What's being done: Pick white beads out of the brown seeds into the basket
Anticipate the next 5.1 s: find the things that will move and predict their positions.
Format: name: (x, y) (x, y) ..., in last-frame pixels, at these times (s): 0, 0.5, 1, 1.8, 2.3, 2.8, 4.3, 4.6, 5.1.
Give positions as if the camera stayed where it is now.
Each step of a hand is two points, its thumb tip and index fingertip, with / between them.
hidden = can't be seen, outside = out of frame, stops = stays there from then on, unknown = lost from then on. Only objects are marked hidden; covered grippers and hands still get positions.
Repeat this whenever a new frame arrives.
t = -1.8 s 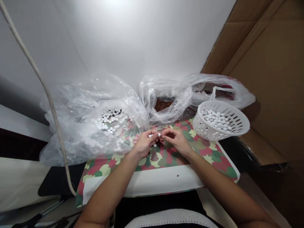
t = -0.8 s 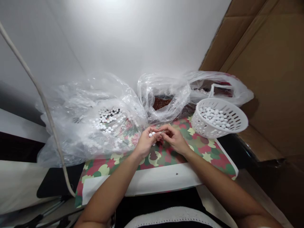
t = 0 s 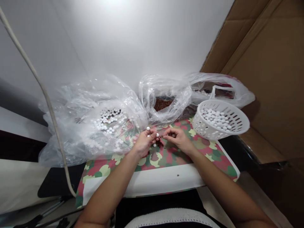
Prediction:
first handful of white beads: (150, 131) (151, 136) (154, 138) (152, 136) (171, 130) hidden (166, 133) (170, 136) (170, 135)
left hand: (158, 133)/(156, 134) (161, 134)/(158, 136) (164, 135)/(159, 137) (161, 133)/(158, 135) (154, 126)/(154, 131) (157, 132)/(154, 131) (159, 130)/(157, 132) (155, 133)/(154, 130) (152, 128)/(153, 133)
right hand: (163, 137)/(164, 138) (162, 136)/(163, 137) (162, 135)/(163, 135) (162, 136)/(163, 138) (166, 132)/(166, 131) (163, 138)/(162, 138) (165, 133)/(163, 132) (164, 137)/(163, 135) (161, 139)/(162, 139)

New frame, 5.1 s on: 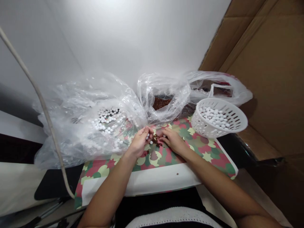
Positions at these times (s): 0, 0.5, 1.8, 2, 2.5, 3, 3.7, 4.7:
left hand: (151, 127)/(152, 133) (159, 133)/(156, 133) (160, 132)/(157, 133) (160, 133)/(157, 133) (161, 133)/(157, 134) (161, 134)/(158, 135) (157, 131)/(155, 129) (157, 132)/(155, 129)
right hand: (160, 138)/(161, 138) (164, 133)/(164, 133) (161, 136)/(162, 137) (161, 136)/(162, 137) (160, 137)/(162, 137) (160, 137)/(163, 138) (165, 133)/(166, 132) (164, 136)/(160, 132)

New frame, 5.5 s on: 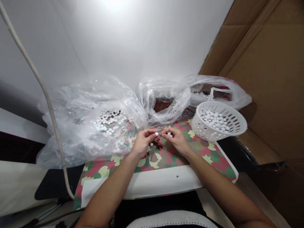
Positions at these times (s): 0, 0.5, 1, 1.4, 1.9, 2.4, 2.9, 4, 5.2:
single white bead: (152, 144) (152, 144) (152, 144) (152, 144) (152, 144) (152, 144) (152, 144) hidden (155, 138)
left hand: (158, 134)/(157, 132) (160, 135)/(158, 134) (160, 136)/(159, 135) (147, 126)/(142, 127) (135, 140)/(140, 138) (155, 138)/(156, 135) (155, 136)/(154, 133) (158, 138)/(158, 135) (157, 139)/(155, 137)
right hand: (162, 135)/(162, 136) (161, 137)/(161, 137) (161, 137)/(162, 135) (171, 133)/(166, 129) (208, 113)/(206, 110) (161, 147)/(160, 146) (160, 138)/(161, 137) (160, 139)/(161, 137) (163, 143)/(164, 144)

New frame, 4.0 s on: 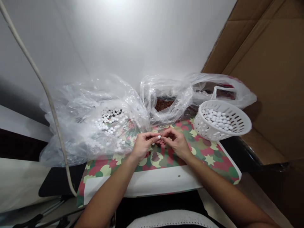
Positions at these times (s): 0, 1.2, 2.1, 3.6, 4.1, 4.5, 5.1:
second handful of white beads: hidden hidden hidden hidden hidden (109, 111) (148, 140)
single white bead: (159, 137) hidden (170, 139) hidden hidden hidden hidden
left hand: (160, 137)/(159, 134) (158, 138)/(156, 136) (161, 137)/(157, 137) (121, 109)/(118, 107) (121, 114)/(121, 113) (114, 111)/(114, 111) (155, 131)/(154, 133)
right hand: (161, 138)/(163, 136) (165, 142)/(165, 143) (161, 138)/(162, 139) (207, 122)/(202, 119) (164, 144)/(163, 145) (166, 140)/(169, 141) (164, 137)/(164, 136)

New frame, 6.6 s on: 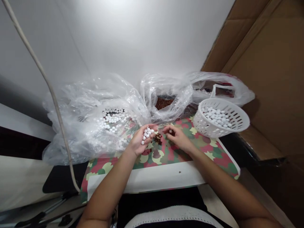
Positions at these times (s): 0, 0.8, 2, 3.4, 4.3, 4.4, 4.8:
second handful of white beads: (147, 134) (153, 140) (149, 135) (149, 134) (147, 134) stops
left hand: (150, 126)/(154, 127) (159, 133)/(158, 133) (152, 126)/(151, 127) (158, 132)/(156, 132) (154, 128)/(152, 131) (153, 127)/(154, 130) (155, 129)/(154, 130)
right hand: (166, 135)/(163, 132) (164, 136)/(163, 137) (166, 132)/(165, 130) (161, 135)/(161, 135) (167, 126)/(167, 126) (166, 127)/(165, 127) (161, 133)/(161, 133)

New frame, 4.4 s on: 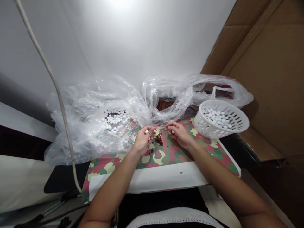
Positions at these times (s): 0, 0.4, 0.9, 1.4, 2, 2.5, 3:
left hand: (155, 127)/(155, 130) (156, 129)/(155, 130) (160, 132)/(156, 133) (157, 129)/(155, 133) (153, 128)/(153, 130) (155, 128)/(153, 133) (156, 129)/(153, 133)
right hand: (167, 128)/(166, 127) (162, 133)/(162, 134) (160, 134)/(161, 134) (158, 133)/(157, 131) (162, 134)/(160, 134) (159, 134)/(159, 134) (157, 135)/(155, 128)

